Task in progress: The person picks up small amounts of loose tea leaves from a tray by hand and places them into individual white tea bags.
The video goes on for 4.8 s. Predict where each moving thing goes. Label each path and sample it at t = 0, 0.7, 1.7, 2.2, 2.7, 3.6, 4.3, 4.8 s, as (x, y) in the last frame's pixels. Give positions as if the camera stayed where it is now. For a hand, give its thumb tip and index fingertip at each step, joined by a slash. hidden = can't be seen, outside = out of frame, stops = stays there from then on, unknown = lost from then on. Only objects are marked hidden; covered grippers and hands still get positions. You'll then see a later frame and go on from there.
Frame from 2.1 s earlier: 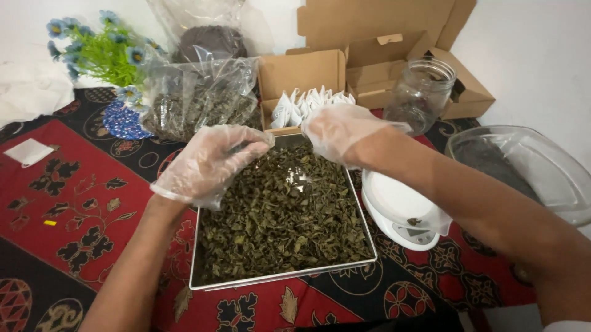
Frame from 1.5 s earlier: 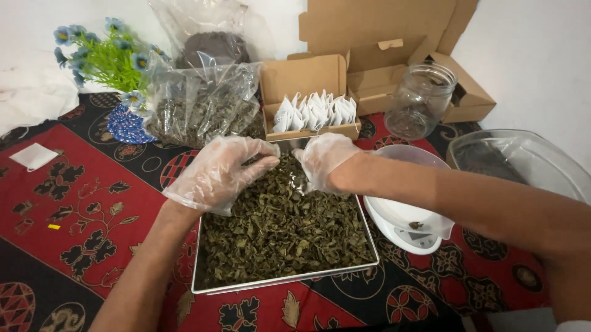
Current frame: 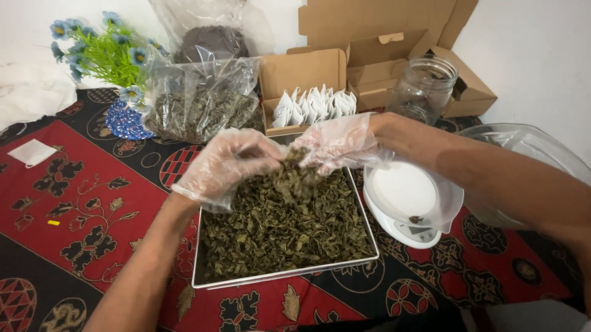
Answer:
loose dried green tea leaves: (284, 212) (285, 212) (285, 215) (286, 213) (285, 218) (283, 214) (282, 229) (283, 228)
left hand: (278, 168)/(283, 159) (272, 159)/(274, 145) (270, 166)/(280, 154) (267, 153)/(273, 144) (274, 158)/(282, 150) (264, 141)/(270, 135) (253, 129)/(259, 124) (263, 137)/(267, 130)
right hand: (301, 159)/(288, 148) (299, 154)/(281, 147) (308, 170)/(304, 163) (295, 144)/(287, 141) (303, 203)/(298, 174) (349, 213)/(334, 201) (295, 181)/(272, 176) (271, 222)/(254, 188)

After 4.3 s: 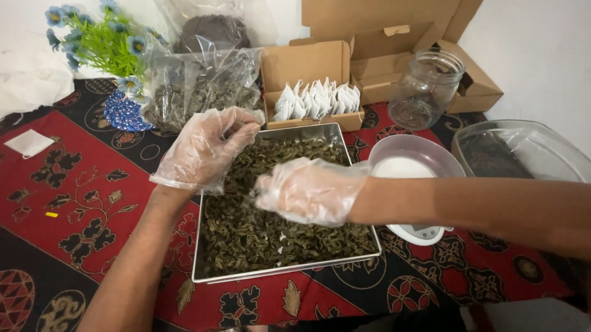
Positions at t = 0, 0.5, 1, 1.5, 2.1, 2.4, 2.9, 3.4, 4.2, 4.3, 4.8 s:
loose dried green tea leaves: (284, 226) (284, 225) (285, 211) (284, 208) (286, 213) (284, 212) (286, 210) stops
left hand: (256, 124)/(262, 119) (265, 132)/(270, 125) (258, 160)/(263, 143) (243, 192)/(258, 157) (274, 199)/(281, 194) (278, 189)/(274, 187) (277, 158)/(272, 162) (279, 170)/(269, 162) (284, 163)/(286, 159) (279, 153)/(278, 153) (268, 131)/(268, 141)
right hand: (297, 178)/(274, 172) (273, 218)/(256, 183) (289, 150)/(286, 163) (315, 113)/(299, 119) (363, 145)/(329, 153) (354, 143)/(307, 160) (310, 149)/(286, 137) (333, 131)/(304, 129) (305, 145)/(295, 148) (335, 114)/(313, 121) (461, 40)/(441, 45)

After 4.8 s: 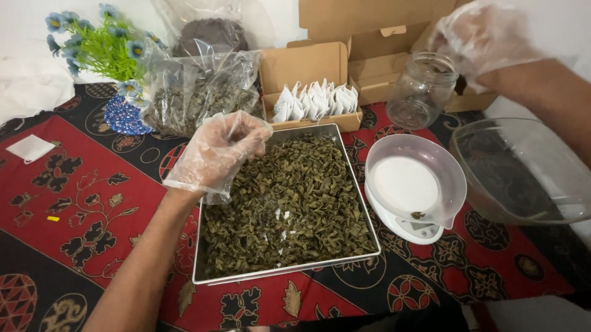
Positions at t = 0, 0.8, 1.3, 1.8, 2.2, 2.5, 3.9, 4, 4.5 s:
loose dried green tea leaves: (285, 207) (285, 212) (284, 211) (285, 227) (285, 221) (284, 222) (284, 228) (284, 228) (287, 215)
left hand: (265, 132)/(266, 142) (264, 153)/(273, 147) (258, 142)/(264, 135) (256, 140)/(268, 123) (249, 130)/(259, 121) (246, 129)/(258, 119) (244, 128)/(256, 117) (243, 129)/(256, 118) (202, 93)/(213, 96)
right hand: (458, 40)/(438, 44) (295, 211)/(287, 162) (291, 164)/(290, 147) (275, 202)/(262, 183) (268, 205)/(245, 192) (261, 208)/(231, 202) (269, 193)/(240, 188) (271, 199)/(243, 190) (270, 207)/(253, 178)

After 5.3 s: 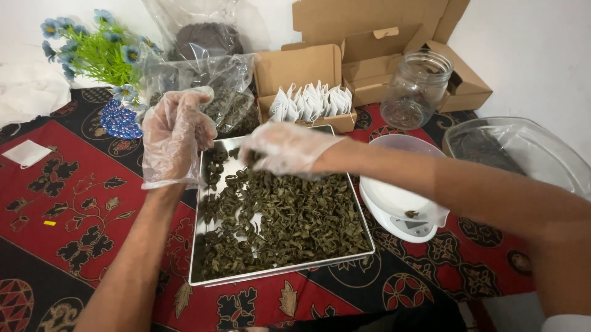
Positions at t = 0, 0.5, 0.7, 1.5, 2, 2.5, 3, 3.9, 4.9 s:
left hand: (193, 94)/(205, 98) (199, 94)/(210, 98) (203, 97)/(215, 100) (292, 197)/(296, 183) (292, 214)/(303, 172) (280, 192)/(293, 171) (303, 238)/(292, 222) (260, 158)/(275, 151) (289, 191)/(299, 190)
right hand: (252, 168)/(245, 162) (278, 145)/(268, 146) (283, 161)/(258, 152) (284, 138)/(267, 135) (300, 122)/(282, 118) (337, 148)/(304, 139) (356, 142)/(321, 133) (342, 139)/(326, 132) (318, 147)/(302, 142)

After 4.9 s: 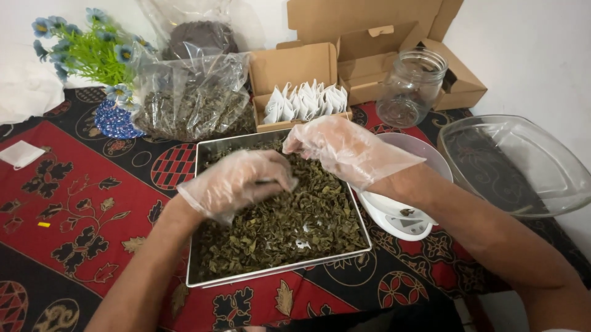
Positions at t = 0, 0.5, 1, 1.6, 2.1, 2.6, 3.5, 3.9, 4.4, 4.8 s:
left hand: (284, 192)/(294, 190) (263, 164)/(274, 162) (267, 209)/(271, 200) (277, 189)/(276, 191) (268, 164)/(257, 159) (271, 170)/(260, 156) (271, 165)/(263, 159) (297, 219)/(320, 194) (266, 170)/(286, 166) (268, 169)/(279, 167)
right hand: (310, 148)/(296, 142) (288, 171)/(288, 171) (283, 184)/(296, 184) (294, 171)/(295, 176) (274, 162)/(265, 150) (288, 147)/(279, 147) (435, 40)/(439, 55) (333, 109)/(333, 91) (367, 145)/(335, 156) (348, 152)/(321, 161)

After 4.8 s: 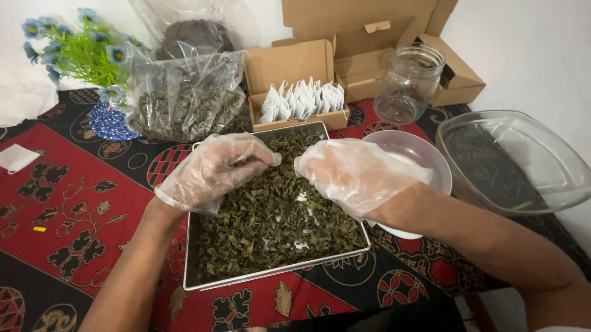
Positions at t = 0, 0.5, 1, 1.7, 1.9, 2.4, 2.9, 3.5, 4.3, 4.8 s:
left hand: (265, 169)/(275, 167) (283, 198)/(280, 195) (276, 227)/(278, 220) (295, 207)/(289, 182) (273, 174)/(283, 171) (286, 191)/(293, 193) (280, 178)/(282, 180) (278, 173)/(275, 177) (274, 174)/(271, 177) (281, 177)/(277, 177)
right hand: (346, 151)/(319, 160) (327, 190)/(328, 179) (345, 213)/(347, 201) (287, 231)/(271, 221) (315, 182)/(287, 159) (354, 129)/(320, 127) (353, 149)/(313, 146) (324, 155)/(302, 146) (292, 172)/(282, 162) (311, 141)/(310, 153)

